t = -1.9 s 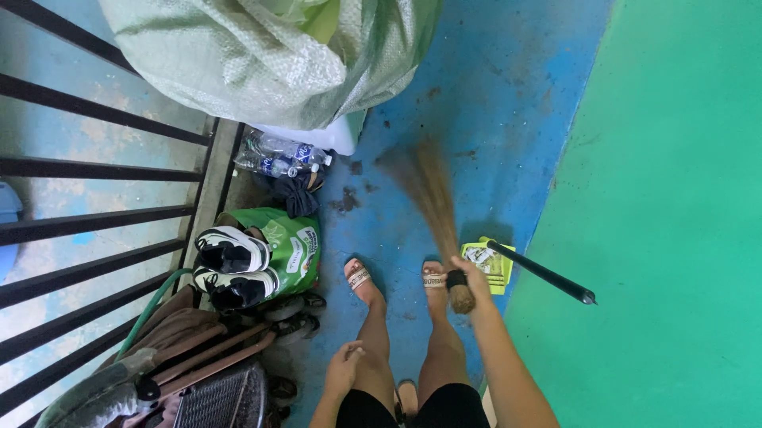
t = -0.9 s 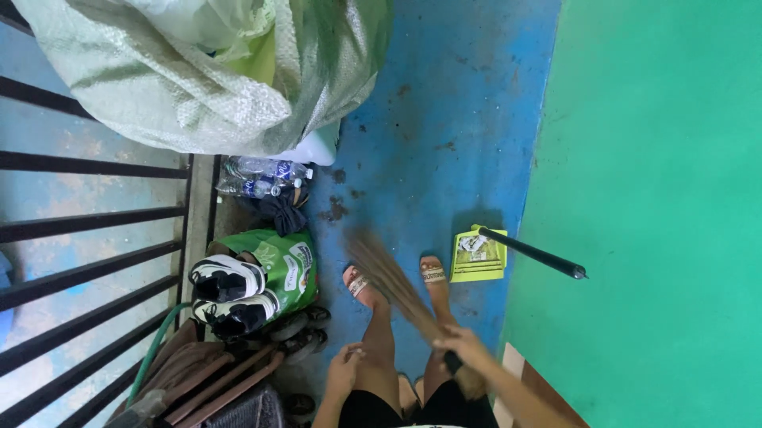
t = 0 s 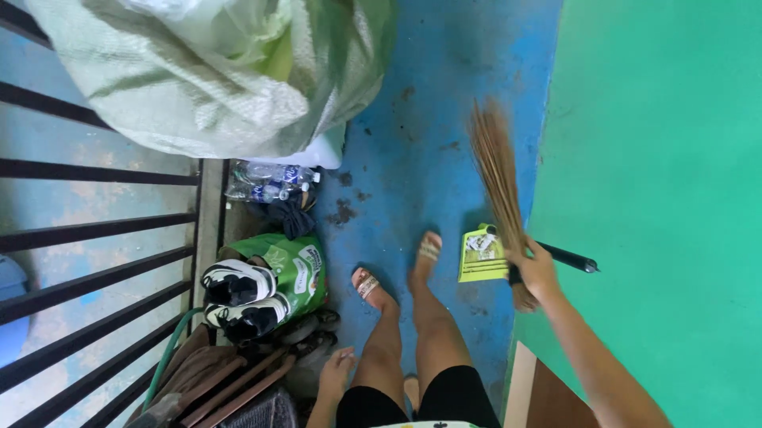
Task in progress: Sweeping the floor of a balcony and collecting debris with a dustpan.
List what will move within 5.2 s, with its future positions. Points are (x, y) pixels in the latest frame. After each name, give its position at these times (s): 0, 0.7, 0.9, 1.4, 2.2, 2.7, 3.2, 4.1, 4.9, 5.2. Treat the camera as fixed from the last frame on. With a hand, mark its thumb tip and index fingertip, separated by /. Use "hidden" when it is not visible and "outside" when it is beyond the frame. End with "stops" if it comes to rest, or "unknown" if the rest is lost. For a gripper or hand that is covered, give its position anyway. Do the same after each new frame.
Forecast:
brown stick broom: (505, 206) (391, 212) (442, 205) (434, 165) (433, 155) (458, 228) (479, 291) outside (541, 249) (540, 224)
yellow-green dustpan with long black handle: (483, 253) (483, 253) (483, 253) (483, 253) (483, 253) (483, 253) (483, 253) (536, 265) (484, 180) (454, 195)
left hand: (349, 355)/(351, 350) (340, 332)/(343, 326) (341, 321)/(343, 316) (347, 280)/(349, 276) (353, 227)/(354, 224) (494, 224)/(510, 200) (540, 321)/(587, 296) (585, 257)/(599, 248) (500, 167)/(511, 159) (472, 171)/(483, 163)
right hand: (503, 254)/(513, 237) (401, 253)/(405, 249) (447, 245)/(451, 249) (424, 207)/(430, 206) (426, 181)/(426, 187) (455, 284)/(448, 284) (456, 338)/(456, 335) outside (503, 235)/(500, 241) (498, 222)/(512, 233)

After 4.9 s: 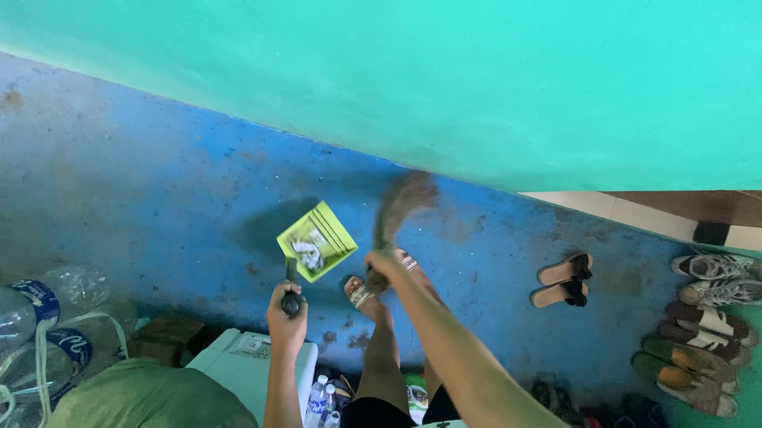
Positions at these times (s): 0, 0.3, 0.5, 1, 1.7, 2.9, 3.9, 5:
brown stick broom: (388, 226) (364, 243) (400, 260) (478, 245) (401, 256) (407, 258) (357, 261) (440, 289)
yellow-green dustpan with long black handle: (316, 243) (323, 268) (327, 271) (321, 269) (321, 270) (324, 265) (314, 266) (315, 258)
left hand: (303, 300)/(297, 294) (302, 313)/(297, 306) (307, 317)/(300, 310) (328, 311)/(322, 303) (327, 310)/(322, 305) (328, 310)/(324, 302) (325, 311)/(322, 303) (297, 323)/(288, 319)
right hand: (369, 260)/(374, 260) (355, 289)/(367, 266) (405, 327)/(426, 293) (458, 267)/(461, 273) (411, 319)/(416, 297) (413, 323)/(421, 300) (337, 299)/(356, 291) (414, 296)/(413, 299)

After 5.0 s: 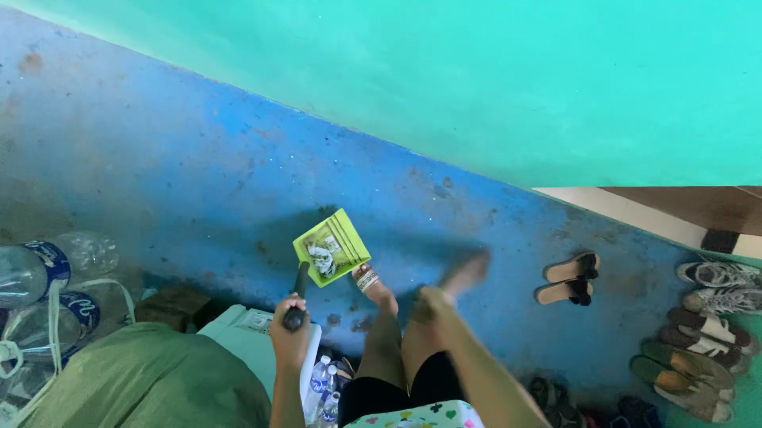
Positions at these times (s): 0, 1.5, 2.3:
brown stick broom: (450, 285) (398, 265) (423, 260)
yellow-green dustpan with long black handle: (330, 248) (319, 242) (336, 234)
left hand: (309, 311)/(300, 308) (295, 307)/(285, 303) (306, 293)/(299, 289)
right hand: (424, 291)/(422, 294) (367, 275)/(368, 280) (423, 321)/(437, 290)

